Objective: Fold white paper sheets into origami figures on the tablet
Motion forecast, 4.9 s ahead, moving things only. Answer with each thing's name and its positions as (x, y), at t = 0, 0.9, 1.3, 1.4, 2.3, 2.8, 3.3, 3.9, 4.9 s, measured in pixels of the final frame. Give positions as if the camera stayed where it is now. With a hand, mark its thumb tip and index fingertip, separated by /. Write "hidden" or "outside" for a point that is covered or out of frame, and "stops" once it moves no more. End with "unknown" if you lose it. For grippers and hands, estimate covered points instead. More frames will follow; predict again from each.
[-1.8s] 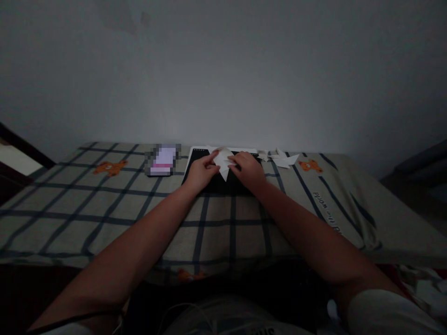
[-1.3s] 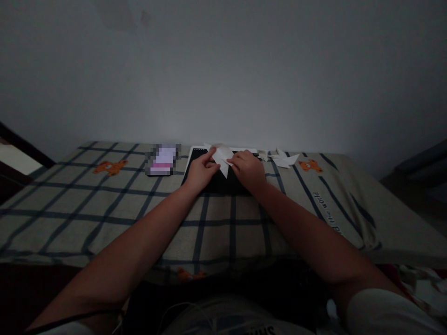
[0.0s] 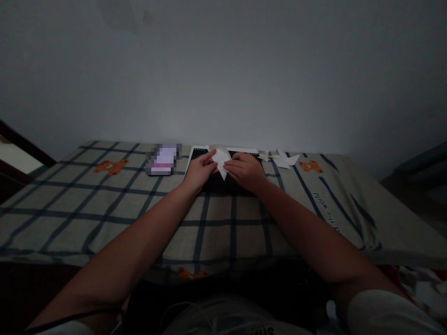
right hand: (228, 171)/(222, 169) (227, 172)/(223, 171) (226, 172)/(221, 171) (227, 172)/(221, 170) (229, 174)/(221, 172) (229, 174)/(222, 171) (229, 176)/(220, 172) (232, 161)/(231, 164) (229, 164)/(231, 160)

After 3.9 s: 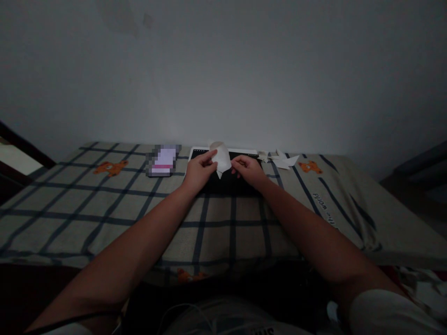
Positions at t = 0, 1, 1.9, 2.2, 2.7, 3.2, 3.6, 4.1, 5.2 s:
white origami paper: (221, 158) (225, 156) (226, 168) (227, 170) (227, 171) (226, 173) (227, 173) (229, 173) (224, 167)
left hand: (218, 164)/(216, 151) (221, 159)/(218, 153) (229, 170)/(228, 172) (229, 173)/(230, 174) (229, 171)/(228, 175) (229, 172)/(226, 177) (230, 173)/(229, 178) (230, 174)/(231, 177) (223, 164)/(224, 166)

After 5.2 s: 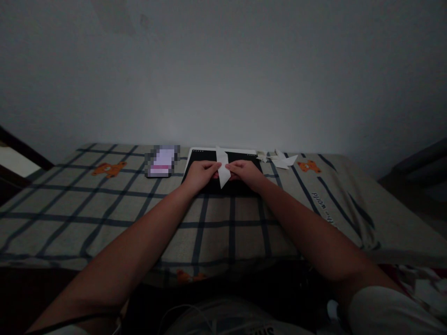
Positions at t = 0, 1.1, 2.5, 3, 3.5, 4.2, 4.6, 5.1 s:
white origami paper: (223, 167) (221, 162) (225, 174) (225, 179) (225, 183) (223, 172) (225, 171) (221, 168)
left hand: (222, 165)/(223, 167) (221, 161)/(220, 164) (224, 169)/(224, 172) (227, 171)/(225, 176) (229, 175)/(228, 178) (221, 163)/(220, 165) (224, 166)/(225, 158) (223, 164)/(217, 161)

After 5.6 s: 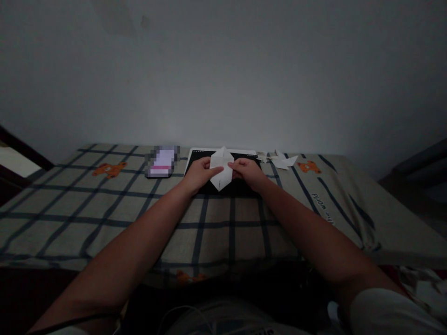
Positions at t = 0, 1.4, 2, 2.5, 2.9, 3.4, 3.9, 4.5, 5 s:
white origami paper: (221, 168) (213, 152) (215, 157) (218, 158) (218, 160) (217, 157) (217, 159) (222, 166) (228, 155)
left hand: (224, 169)/(221, 163) (211, 156)/(208, 164) (217, 160)/(218, 160) (218, 161)/(218, 161) (221, 164)/(220, 162) (219, 161)/(218, 161) (219, 163)/(218, 162) (222, 169)/(221, 168) (213, 153)/(217, 158)
right hand: (229, 164)/(232, 168) (232, 165)/(230, 154) (228, 167)/(224, 164) (229, 162)/(232, 161) (225, 167)/(226, 166) (227, 166)/(227, 166) (229, 163)/(228, 165) (233, 159)/(229, 158) (234, 159)/(239, 161)

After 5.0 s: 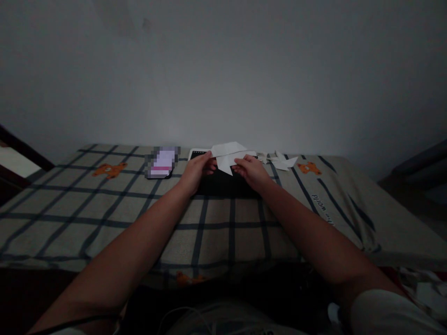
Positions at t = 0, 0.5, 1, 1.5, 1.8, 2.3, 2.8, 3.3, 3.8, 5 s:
white origami paper: (228, 156) (220, 157) (219, 160) (220, 164) (221, 166) (223, 166) (222, 167) (222, 167) (221, 166) (225, 163)
left hand: (213, 154)/(218, 159) (219, 160)/(220, 161) (221, 162)/(220, 163) (220, 162)/(221, 162) (220, 163)/(220, 165) (224, 166)/(222, 168) (223, 168)/(221, 169) (224, 168)/(222, 169) (223, 166)/(223, 166) (216, 161)/(214, 159)
right hand: (234, 160)/(240, 162) (226, 169)/(225, 164) (225, 170)/(224, 167) (235, 163)/(230, 153) (237, 167)/(229, 163) (233, 162)/(233, 165) (230, 165)/(229, 164) (229, 168)/(229, 171) (234, 164)/(232, 167) (238, 161)/(238, 163)

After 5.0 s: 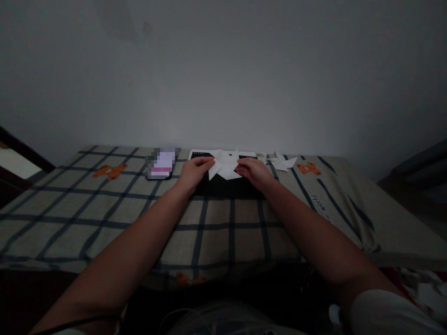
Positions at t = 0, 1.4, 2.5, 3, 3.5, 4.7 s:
white origami paper: (225, 164) (227, 160) (283, 159) stops
black spiral-bound sketchbook: (224, 183) (224, 183) (224, 183) (224, 183) (224, 183) (223, 173)
left hand: (215, 162)/(214, 160) (216, 164)/(214, 157) (243, 181)/(247, 179) (242, 198)/(245, 184) (228, 196)/(230, 187) (216, 194)/(219, 193)
right hand: (238, 162)/(237, 163) (240, 160)/(240, 160) (291, 162)/(295, 161) (294, 163)/(295, 162) (240, 189)/(239, 182) (235, 174)/(231, 172)

